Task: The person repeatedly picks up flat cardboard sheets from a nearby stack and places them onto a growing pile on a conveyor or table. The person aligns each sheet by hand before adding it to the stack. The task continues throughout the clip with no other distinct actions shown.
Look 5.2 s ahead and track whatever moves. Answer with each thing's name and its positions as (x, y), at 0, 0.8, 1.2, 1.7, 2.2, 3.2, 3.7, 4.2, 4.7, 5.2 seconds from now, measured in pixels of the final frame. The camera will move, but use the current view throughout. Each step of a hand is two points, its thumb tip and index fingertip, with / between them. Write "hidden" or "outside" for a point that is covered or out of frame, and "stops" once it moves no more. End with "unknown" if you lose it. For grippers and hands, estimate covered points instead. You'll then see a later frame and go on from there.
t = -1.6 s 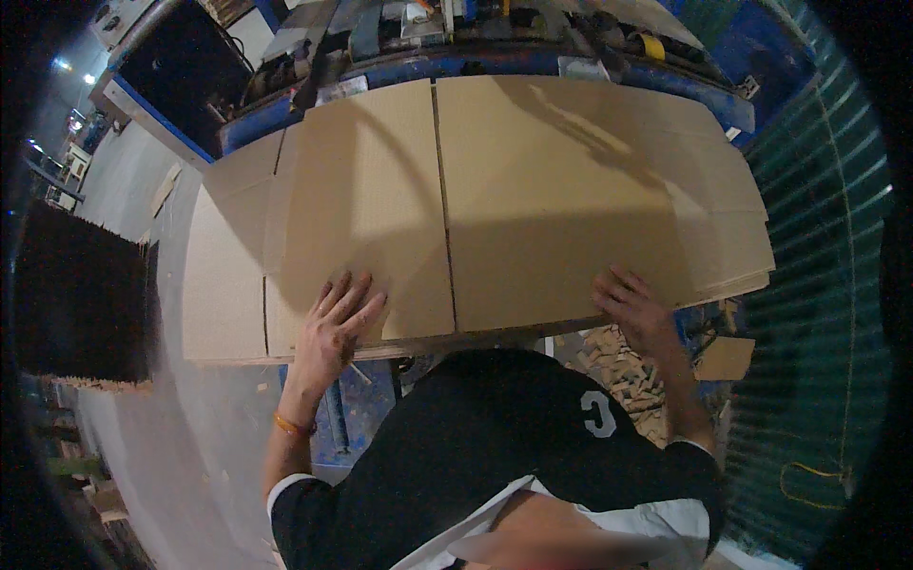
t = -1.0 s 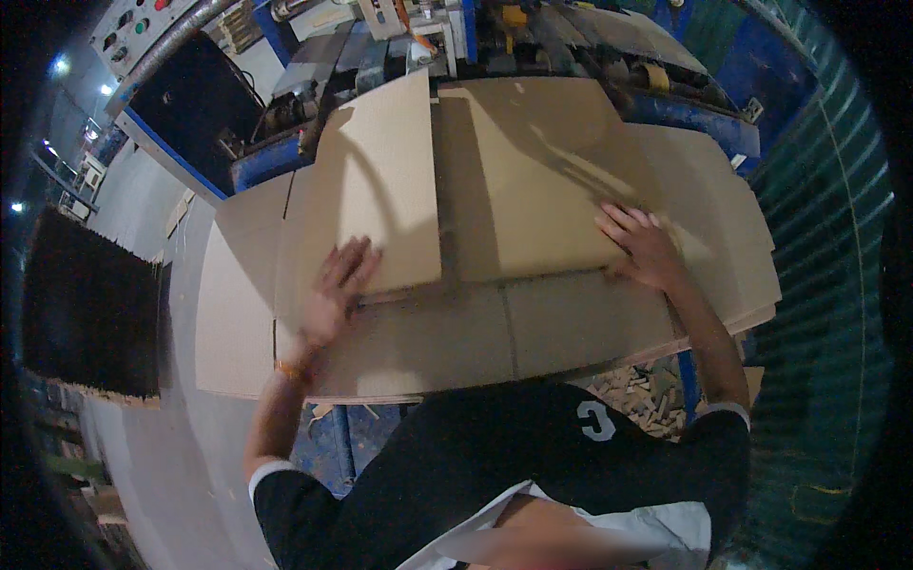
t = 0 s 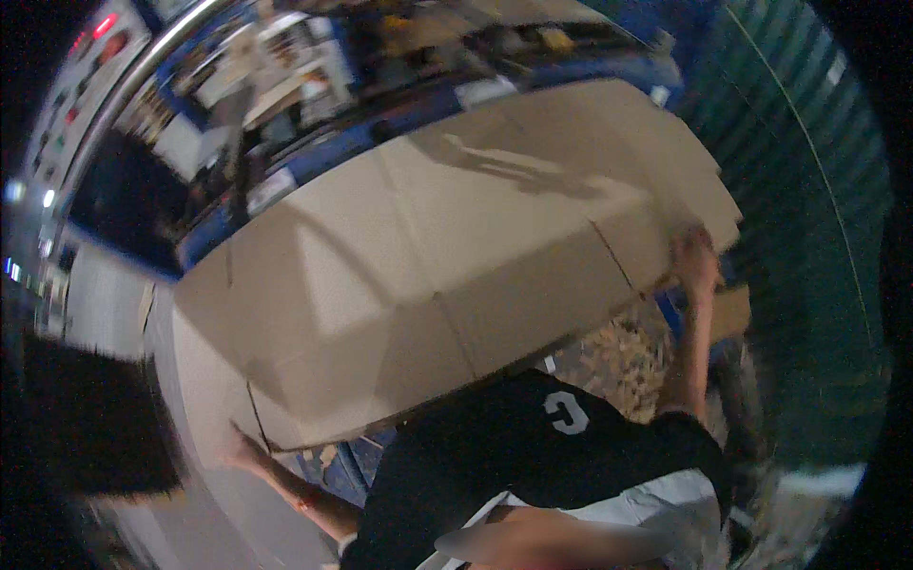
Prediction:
brown cardboard box blank: (442, 256) (404, 269) (412, 287) (406, 287) (426, 271) (400, 245) (350, 221) (313, 227) (344, 143) (253, 102)
left hand: (232, 420)/(218, 428) (169, 428)/(165, 420) (243, 439)/(239, 433) (330, 427)/(341, 393) (261, 329)/(245, 314) (339, 384)/(302, 333) (288, 315)/(279, 273) (293, 301)/(281, 262) (314, 204)/(302, 178) (317, 219)/(297, 192)
right hand: (675, 241)/(686, 232) (714, 200)/(724, 193) (669, 286)/(687, 264) (552, 357)/(530, 345) (601, 159)/(593, 169) (591, 318)/(570, 244) (574, 269)/(542, 216) (594, 238)/(551, 198) (549, 140)/(535, 114) (532, 198)/(523, 180)

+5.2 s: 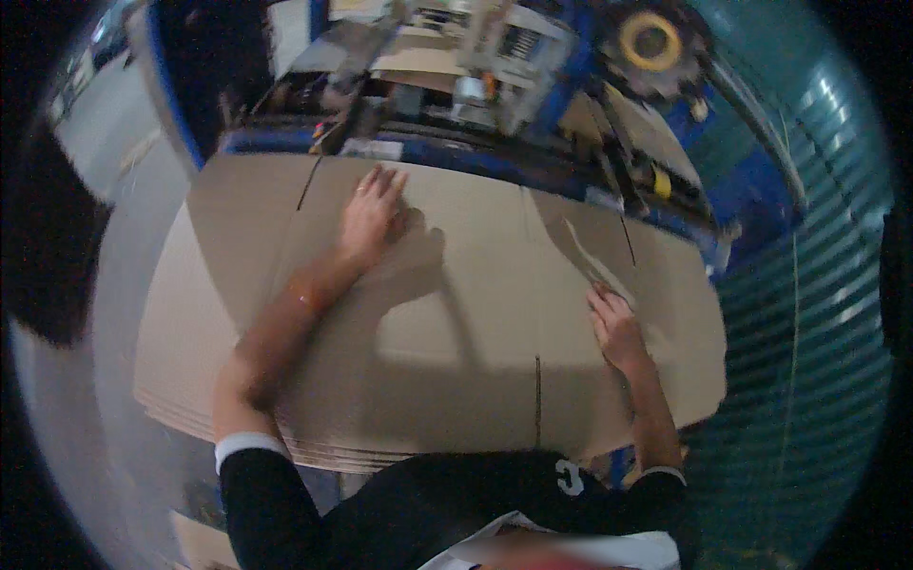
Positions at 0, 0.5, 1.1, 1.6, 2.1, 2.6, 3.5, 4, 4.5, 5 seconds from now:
left hand: (404, 215)/(404, 175) (348, 174)/(355, 165) (403, 246)/(402, 216) (353, 242)/(343, 211) (353, 243)/(353, 215) (337, 254)/(344, 223) (336, 261)/(344, 223) (336, 261)/(343, 222) (345, 260)/(352, 229) (317, 302)/(304, 267)
right hand: (596, 317)/(596, 296) (572, 466)/(576, 459) (644, 430)/(647, 423) (528, 64)/(538, 51) outside outside outside outside outside (612, 361)/(623, 325)

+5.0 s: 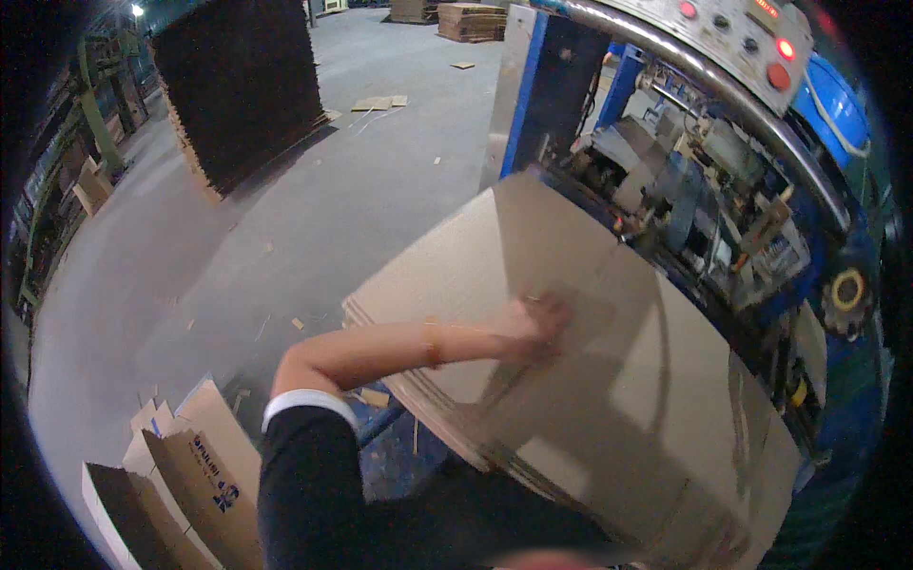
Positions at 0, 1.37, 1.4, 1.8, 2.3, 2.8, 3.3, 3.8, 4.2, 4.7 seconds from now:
brown cardboard box blank: (606, 370) (672, 457) (665, 455) (683, 464) (709, 461) (725, 383) (754, 293) hidden hidden hidden
brown cardboard box blank: hidden (770, 541) (770, 541) (770, 541) (770, 541) (770, 541) (770, 541) (602, 394) (758, 492) (754, 505)
left hand: (558, 350)/(560, 318) (449, 374)/(445, 341) (461, 390)/(456, 357) (550, 469)/(594, 464) (556, 444)/(613, 437) (612, 344)/(652, 330) (570, 332)/(568, 279) (467, 345)/(416, 311) (437, 287)/(400, 211) (393, 299)/(394, 273)
right hand: (707, 505)/(728, 482) outside outside (650, 564)/(652, 551) (670, 550)/(683, 532) (698, 454)/(712, 426) (739, 511)/(750, 493) (736, 558)/(740, 556) (749, 560)/(758, 568) unknown

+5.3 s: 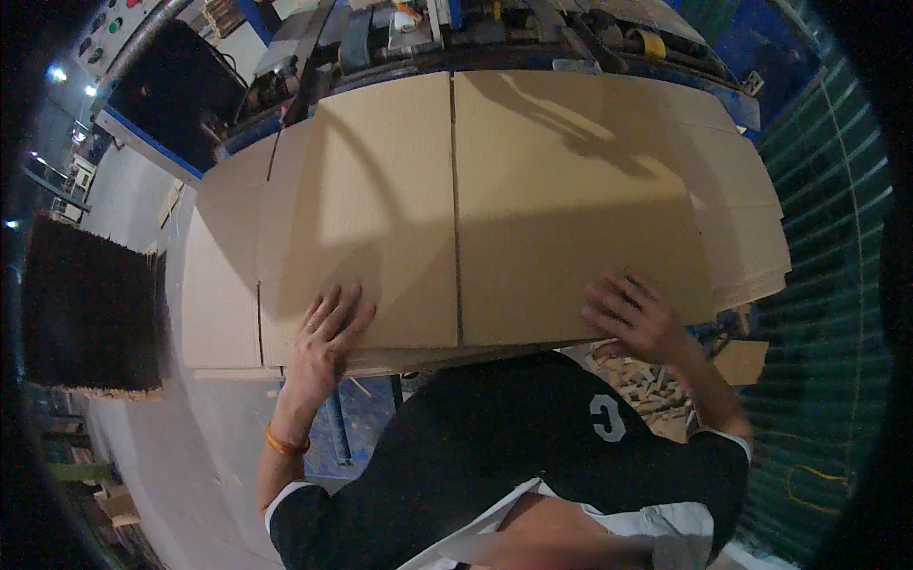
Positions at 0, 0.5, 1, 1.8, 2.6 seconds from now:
brown cardboard box blank: (485, 214) (487, 115) (497, 39) hidden hidden
brown cardboard box blank: (228, 256) (228, 256) (228, 256) (508, 208) (492, 232)
left hand: (350, 341)/(369, 305) (314, 219)/(325, 174) (332, 142)/(322, 100) (176, 331)/(178, 332) (299, 352)/(294, 324)
right hand: (607, 334)/(588, 312) (558, 207)/(542, 178) (520, 118)/(509, 84) (731, 272)/(754, 274) (623, 355)/(604, 335)

